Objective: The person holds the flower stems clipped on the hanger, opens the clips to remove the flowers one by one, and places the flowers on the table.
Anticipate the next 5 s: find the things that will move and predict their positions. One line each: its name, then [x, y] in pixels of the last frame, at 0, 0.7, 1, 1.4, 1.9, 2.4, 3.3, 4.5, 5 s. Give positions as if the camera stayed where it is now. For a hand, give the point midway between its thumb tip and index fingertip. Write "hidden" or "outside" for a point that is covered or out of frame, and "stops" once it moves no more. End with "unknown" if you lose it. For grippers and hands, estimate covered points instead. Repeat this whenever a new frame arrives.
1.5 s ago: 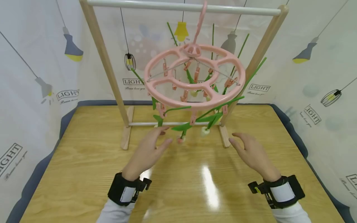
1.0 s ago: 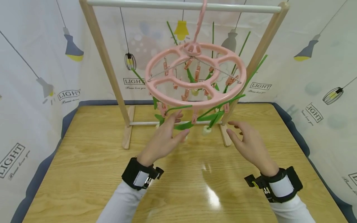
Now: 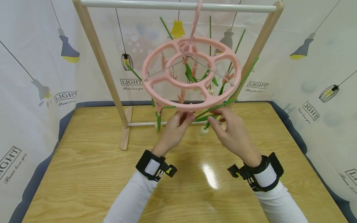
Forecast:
pink tulip: [202, 115] [202, 115] [204, 116] [205, 118] [205, 118] [203, 118] [219, 126] [256, 122] [256, 127]
left hand: [194, 114] [194, 117] [198, 119] [201, 121] [202, 119] [199, 119] [190, 119] [180, 113] [179, 113]
right hand: [208, 114] [215, 106] [220, 105] [221, 106] [216, 109] [211, 110] [233, 104] [260, 94] [256, 100]

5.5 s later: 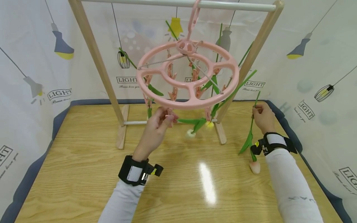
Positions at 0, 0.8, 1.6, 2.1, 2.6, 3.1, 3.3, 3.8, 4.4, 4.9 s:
pink tulip: [251, 132] [247, 136] [241, 126] [240, 124] [246, 142] stops
left hand: [175, 112] [175, 113] [174, 113] [171, 112] [170, 111] [168, 110] [169, 110] [177, 118] [202, 112] [206, 113]
right hand: [251, 107] [245, 116] [239, 126] [239, 127] [241, 124] [240, 111] [232, 108] [216, 107] [208, 116] [200, 128]

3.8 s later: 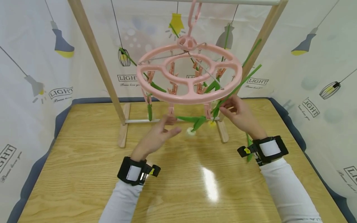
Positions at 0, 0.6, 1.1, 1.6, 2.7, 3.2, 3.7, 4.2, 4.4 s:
white tulip: [223, 102] [227, 104] [223, 105] [209, 106] stops
left hand: [179, 117] [204, 111] [208, 111] [196, 109] [188, 115] [189, 114] [190, 114] [188, 112] [187, 112]
right hand: [219, 106] [210, 115] [202, 127] [195, 130] [205, 112] [212, 102] [212, 98] [209, 101] [207, 102]

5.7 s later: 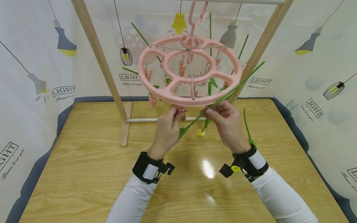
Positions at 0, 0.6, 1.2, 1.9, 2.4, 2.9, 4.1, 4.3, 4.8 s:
white tulip: [209, 109] [216, 110] hidden [255, 108] [263, 104] [275, 102] [283, 124] [280, 127] [273, 131]
left hand: [186, 111] [180, 108] [176, 107] [174, 105] [172, 106] stops
right hand: [207, 108] [213, 110] [233, 101] [261, 88] [269, 84] [275, 81] [276, 102] [273, 105] [264, 107]

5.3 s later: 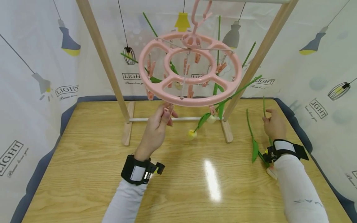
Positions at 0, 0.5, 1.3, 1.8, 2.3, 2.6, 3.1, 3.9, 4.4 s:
white tulip: [268, 133] [261, 123] [256, 125] [253, 128] [252, 128] [283, 158] stops
yellow tulip: [223, 102] [223, 102] [223, 102] [223, 102] [223, 102] [223, 102] [223, 102] [235, 98] [221, 106]
left hand: [173, 106] [174, 106] [174, 106] [173, 106] [176, 106] [175, 106] [176, 109] [188, 117] [199, 118]
right hand: [262, 113] [259, 120] [252, 125] [249, 125] [249, 125] [253, 123] [232, 117] [219, 110] [206, 116]

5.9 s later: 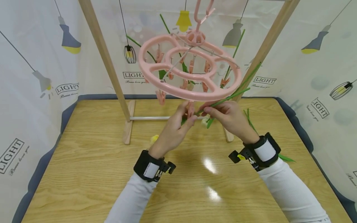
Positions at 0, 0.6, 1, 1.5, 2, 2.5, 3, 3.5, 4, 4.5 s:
yellow tulip: [202, 111] [200, 115] [200, 113] [203, 113] [208, 112] [209, 113] [210, 113] [210, 117] [211, 118] [216, 116]
left hand: [196, 108] [194, 106] [193, 108] [194, 111] [198, 111] [197, 111] [194, 111] [190, 108] [187, 105] [182, 104]
right hand: [203, 110] [215, 107] [223, 102] [225, 97] [218, 101] [213, 103] [213, 103] [212, 105] [214, 106] [219, 105]

